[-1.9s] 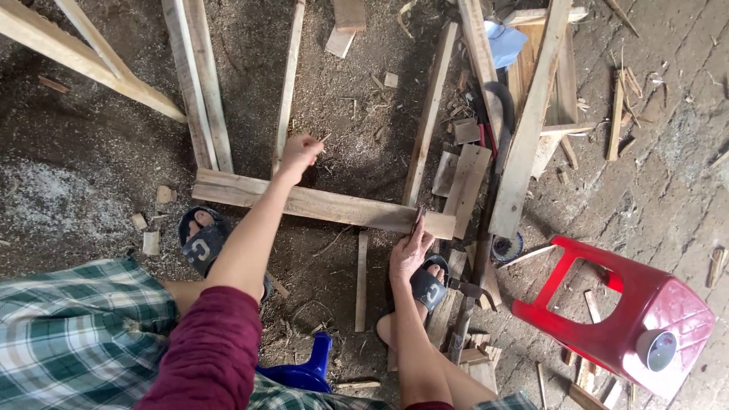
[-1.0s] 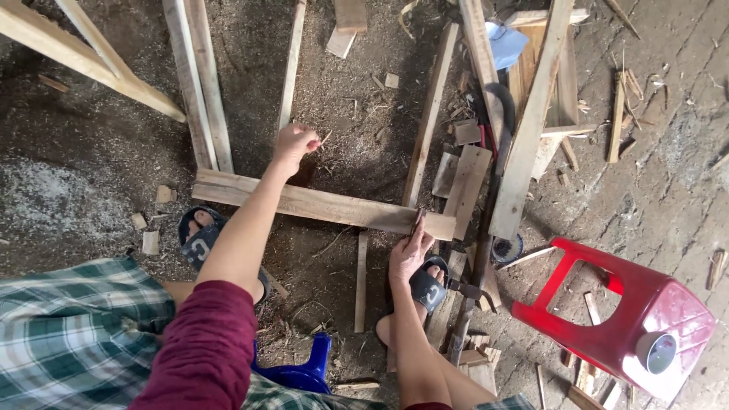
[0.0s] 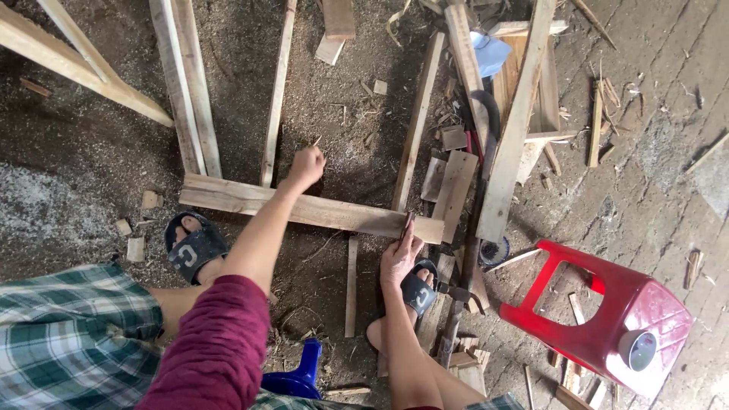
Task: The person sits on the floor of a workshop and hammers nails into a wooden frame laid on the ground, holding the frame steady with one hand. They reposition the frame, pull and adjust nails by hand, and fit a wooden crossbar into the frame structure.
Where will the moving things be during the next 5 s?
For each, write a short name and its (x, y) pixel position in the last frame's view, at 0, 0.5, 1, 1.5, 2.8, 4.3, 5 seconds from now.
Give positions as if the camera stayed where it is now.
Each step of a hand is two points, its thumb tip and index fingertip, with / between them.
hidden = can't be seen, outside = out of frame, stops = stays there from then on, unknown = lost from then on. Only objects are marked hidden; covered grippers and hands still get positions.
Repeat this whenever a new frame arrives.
folded reddish-brown sandpaper: (408, 225) (408, 224) (408, 225) (408, 223) (411, 223) (424, 249) (407, 242)
left hand: (322, 162)/(322, 163) (295, 124)/(291, 122) (306, 180)/(312, 182) (309, 162)/(308, 163) (318, 160)/(316, 160) (438, 257)/(447, 242) (293, 203)/(292, 198)
right hand: (397, 244)/(411, 220) (397, 244)/(412, 220) (396, 245)/(412, 221) (398, 244)/(411, 220) (401, 244)/(414, 219) (449, 241)/(447, 246) (530, 256)/(522, 254)

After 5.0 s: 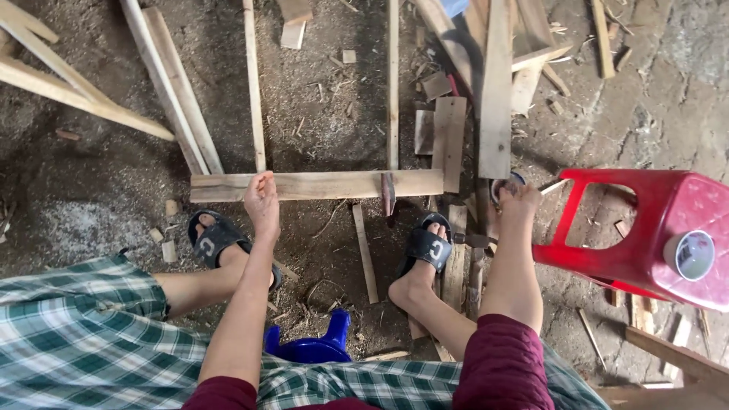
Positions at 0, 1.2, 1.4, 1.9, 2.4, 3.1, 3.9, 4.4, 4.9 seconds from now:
folded reddish-brown sandpaper: (388, 192) (371, 192) (375, 191) (405, 187) (427, 184) (335, 192) (409, 188) (390, 192) (419, 192)
left hand: (271, 177)/(271, 173) (240, 201)/(206, 199) (242, 202)/(210, 196) (271, 198)/(232, 186) (268, 206)/(234, 186) (311, 185)/(309, 173) (299, 199)/(286, 182) (297, 210)/(281, 186) (297, 210)/(282, 186)
right hand: (533, 185)/(526, 186) (369, 202)/(383, 196) (373, 204)/(385, 192) (402, 202)/(402, 180) (416, 199)/(426, 179) (337, 192)/(335, 184) (403, 193)/(403, 186) (395, 203)/(389, 187) (403, 200)/(406, 186)

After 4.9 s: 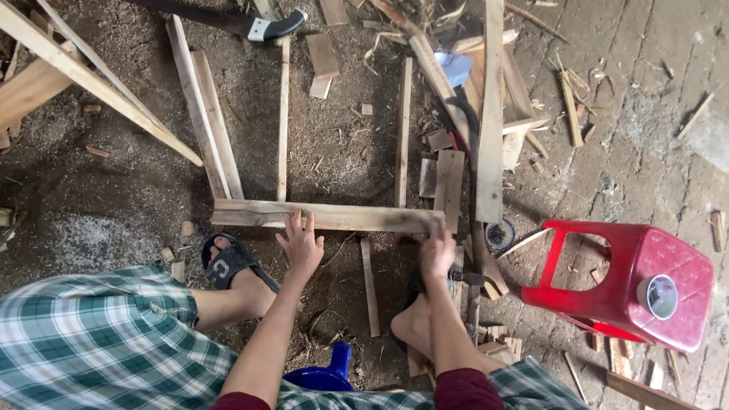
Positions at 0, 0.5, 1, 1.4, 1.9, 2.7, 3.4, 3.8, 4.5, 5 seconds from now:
folded reddish-brown sandpaper: (435, 228) (442, 229) (424, 229) (447, 242) (452, 233) (423, 227) (443, 237) (392, 231) (444, 231) (418, 230)
right hand: (421, 235)/(424, 222) (429, 238)/(440, 229) (417, 238)/(422, 222) (440, 248)/(441, 245) (446, 237)/(451, 227) (422, 242)/(425, 219) (436, 243)/(450, 228) (392, 241)/(394, 219) (434, 241)/(441, 218) (415, 243)/(425, 220)

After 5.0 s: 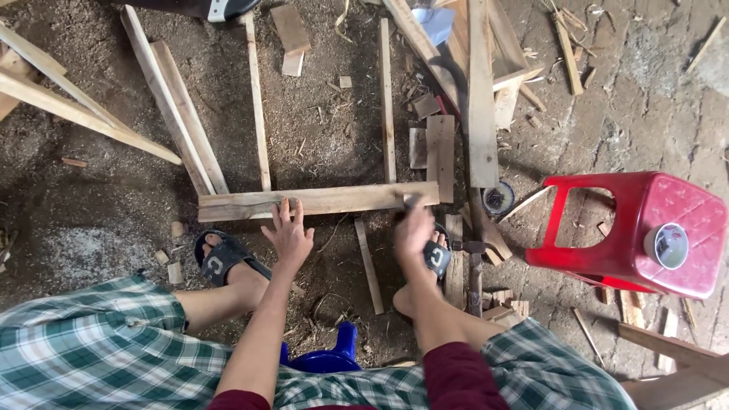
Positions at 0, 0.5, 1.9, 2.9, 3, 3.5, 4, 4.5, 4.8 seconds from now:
folded reddish-brown sandpaper: (412, 204) (430, 203) (398, 188) (430, 189) (402, 187) (404, 190) (415, 196) (437, 203) (379, 202)
right hand: (411, 218)/(418, 193) (442, 212)/(438, 188) (400, 202)/(400, 180) (414, 201)/(425, 179) (406, 197)/(407, 177) (408, 205)/(407, 187) (408, 210)/(414, 184) (429, 215)/(433, 194) (385, 219)/(385, 193)

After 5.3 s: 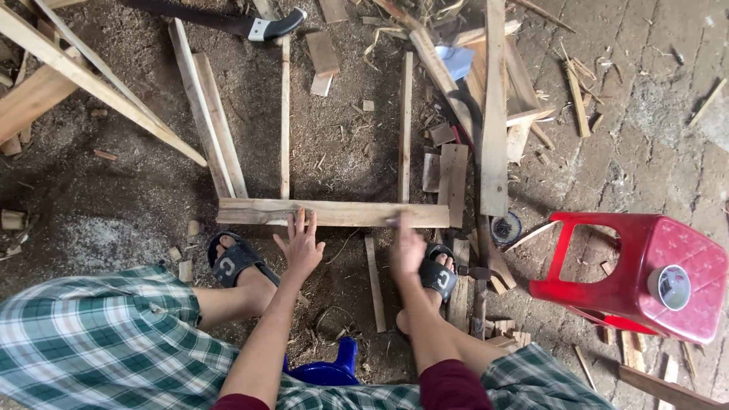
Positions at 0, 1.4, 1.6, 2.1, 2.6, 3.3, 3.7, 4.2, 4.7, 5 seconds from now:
folded reddish-brown sandpaper: (402, 221) (366, 198) (362, 200) (357, 206) (397, 213) (361, 213) (357, 204) (358, 211) (347, 225) (353, 220)
left hand: (322, 243)/(312, 213) (362, 211)/(356, 201) (353, 208)/(343, 200) (359, 210)/(353, 186) (336, 239)/(332, 236) (365, 219)/(361, 214) (361, 209)/(354, 200) (350, 210)/(349, 201) (342, 219)/(339, 207) (350, 221)/(344, 207)
right hand: (401, 232)/(403, 210) (370, 203)/(371, 205) (368, 200)/(377, 184) (356, 209)/(359, 195) (390, 202)/(390, 202) (361, 217)/(367, 189) (360, 216)/(360, 208) (354, 216)/(366, 193) (346, 231)/(348, 217) (353, 222)/(359, 212)

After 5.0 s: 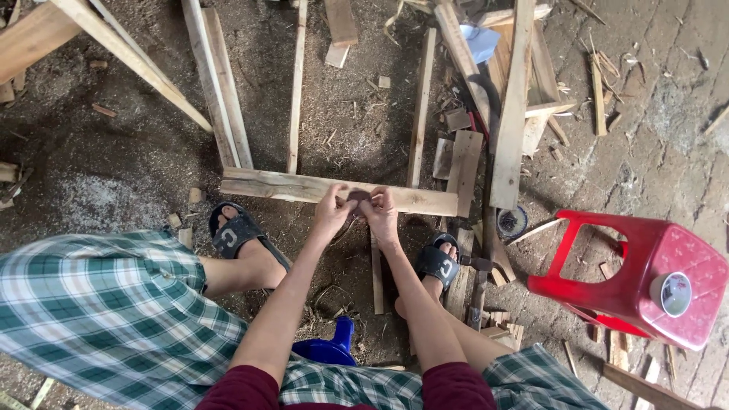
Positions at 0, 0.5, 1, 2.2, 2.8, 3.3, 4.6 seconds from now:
folded reddish-brown sandpaper: (359, 200) (342, 200) (358, 186) (399, 190) (440, 201) (436, 193) (441, 210)
left hand: (355, 202)/(350, 186) (339, 201)/(330, 189) (327, 220)/(317, 189) stops
right hand: (359, 203)/(366, 193) (352, 209)/(341, 198) (358, 191)/(356, 182) (393, 200)/(389, 181) (426, 210)/(435, 192) (430, 204)/(431, 190) (438, 218)/(441, 205)

